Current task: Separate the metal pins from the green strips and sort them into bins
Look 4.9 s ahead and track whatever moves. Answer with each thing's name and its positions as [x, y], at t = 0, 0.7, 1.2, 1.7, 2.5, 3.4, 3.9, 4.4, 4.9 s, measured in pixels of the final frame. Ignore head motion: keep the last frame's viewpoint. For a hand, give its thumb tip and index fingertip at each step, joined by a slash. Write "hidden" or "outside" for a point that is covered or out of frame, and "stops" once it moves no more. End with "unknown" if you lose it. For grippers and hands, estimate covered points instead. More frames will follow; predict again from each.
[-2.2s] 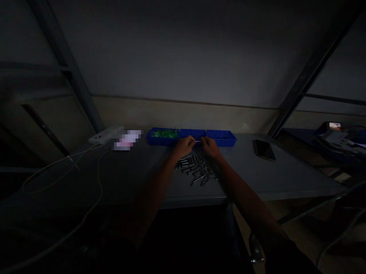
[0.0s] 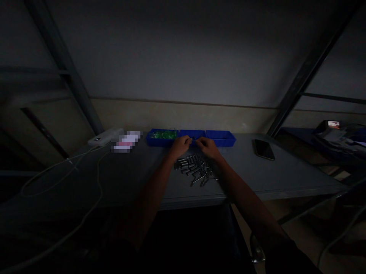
small metal pin: hidden hidden [187, 149] [195, 141] [196, 139] hidden hidden hidden hidden
small metal pin: hidden hidden hidden hidden hidden [193, 148] [195, 143] [192, 141] [195, 139]
left hand: [191, 139]/[192, 144] [187, 155]/[189, 156] [186, 149]/[187, 152] [192, 140]/[192, 143] [194, 140]/[194, 145] [190, 149]/[191, 151] [193, 143]/[193, 143] [189, 138]/[189, 143] [192, 138]/[190, 143]
right hand: [196, 141]/[196, 145] [222, 134]/[221, 136] [196, 142]/[195, 143] [196, 141]/[196, 146] [199, 138]/[198, 144] [196, 148]/[193, 149] [198, 140]/[198, 145] [195, 142]/[195, 145] [198, 139]/[197, 144]

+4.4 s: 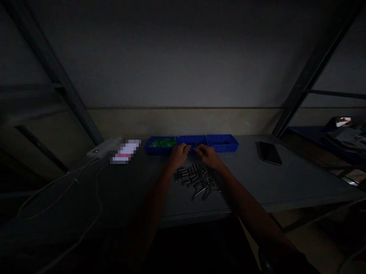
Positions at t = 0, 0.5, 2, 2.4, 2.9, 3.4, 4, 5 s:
left hand: [190, 146]/[190, 151] [192, 146]/[191, 151] [190, 152]/[190, 155] [190, 150]/[191, 153] [190, 148]/[192, 149] [192, 147]/[193, 152] [180, 181]/[176, 175] [186, 154]/[188, 150]
right hand: [195, 150]/[196, 153] [198, 147]/[198, 152] [196, 155]/[195, 156] [197, 152]/[196, 153] [197, 150]/[197, 155] [197, 149]/[197, 153] [219, 138]/[221, 139] [189, 157]/[187, 156]

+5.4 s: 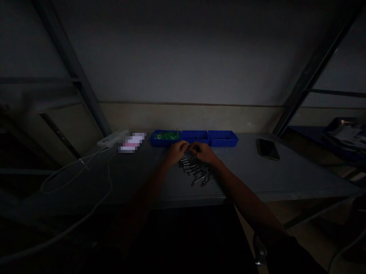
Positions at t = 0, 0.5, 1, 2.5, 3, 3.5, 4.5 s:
left hand: [188, 145]/[190, 147] [188, 145]/[187, 154] [188, 145]/[187, 154] [183, 152]/[184, 152] [187, 149]/[187, 147] [188, 149]/[188, 147] [186, 146]/[185, 152]
right hand: [189, 150]/[190, 150] [189, 153]/[191, 153] [191, 153]/[194, 154] [196, 145]/[197, 142] [190, 152]/[189, 149] [190, 151]/[190, 148] [191, 151]/[189, 146]

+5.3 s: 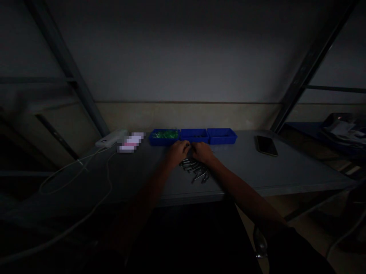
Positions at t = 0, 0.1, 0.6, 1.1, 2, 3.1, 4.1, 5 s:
left hand: [189, 147]/[190, 146] [190, 147]/[191, 146] [186, 142]/[186, 149] [185, 156]/[184, 157] [185, 157]/[183, 158] [187, 146]/[185, 145] [187, 144]/[187, 142] [187, 141]/[185, 141]
right hand: [192, 149]/[191, 148] [193, 149]/[191, 147] [186, 148]/[187, 147] [206, 133]/[209, 134] [211, 142]/[207, 133] [189, 150]/[186, 147] [189, 146]/[188, 145] [198, 151]/[192, 141]

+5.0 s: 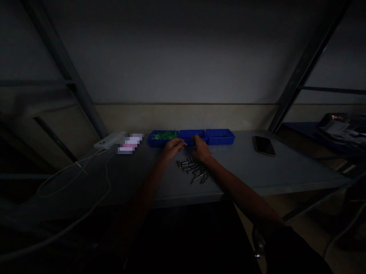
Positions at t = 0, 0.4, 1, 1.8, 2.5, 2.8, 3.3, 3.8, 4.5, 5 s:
small metal pin: hidden hidden hidden hidden hidden hidden [180, 153] [184, 149] stops
left hand: [186, 142]/[184, 142] [186, 142]/[183, 142] [187, 143]/[185, 146] [186, 144]/[186, 146] [184, 156]/[184, 157] [176, 166]/[180, 163] [179, 152]/[178, 156] [180, 146]/[180, 154] [186, 149]/[185, 145] [183, 145]/[183, 149]
right hand: [197, 151]/[191, 142] [195, 152]/[189, 143] [185, 149]/[186, 150] [188, 145]/[189, 149] [198, 138]/[198, 139] [204, 136]/[206, 136] [197, 140]/[199, 138] [185, 153]/[183, 149] [186, 145]/[188, 152] [189, 148]/[186, 146]

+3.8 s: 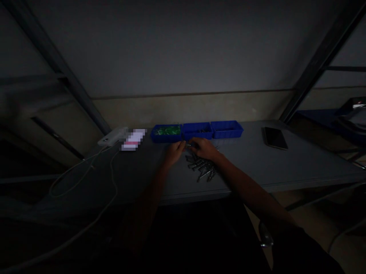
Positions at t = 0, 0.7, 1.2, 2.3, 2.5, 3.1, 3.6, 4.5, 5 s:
left hand: [184, 142]/[184, 151] [190, 146]/[189, 141] [187, 141]/[187, 145] [189, 146]/[190, 148] [195, 154]/[193, 150] [205, 154]/[204, 146] [194, 147]/[201, 145] [197, 147]/[198, 149] [195, 144]/[196, 145]
right hand: [189, 149]/[188, 145] [190, 141]/[192, 148] [194, 144]/[191, 142] [197, 136]/[197, 139] [207, 130]/[208, 130] [215, 138]/[214, 140] [211, 151]/[206, 152] [208, 143]/[203, 140] [205, 141]/[201, 136]

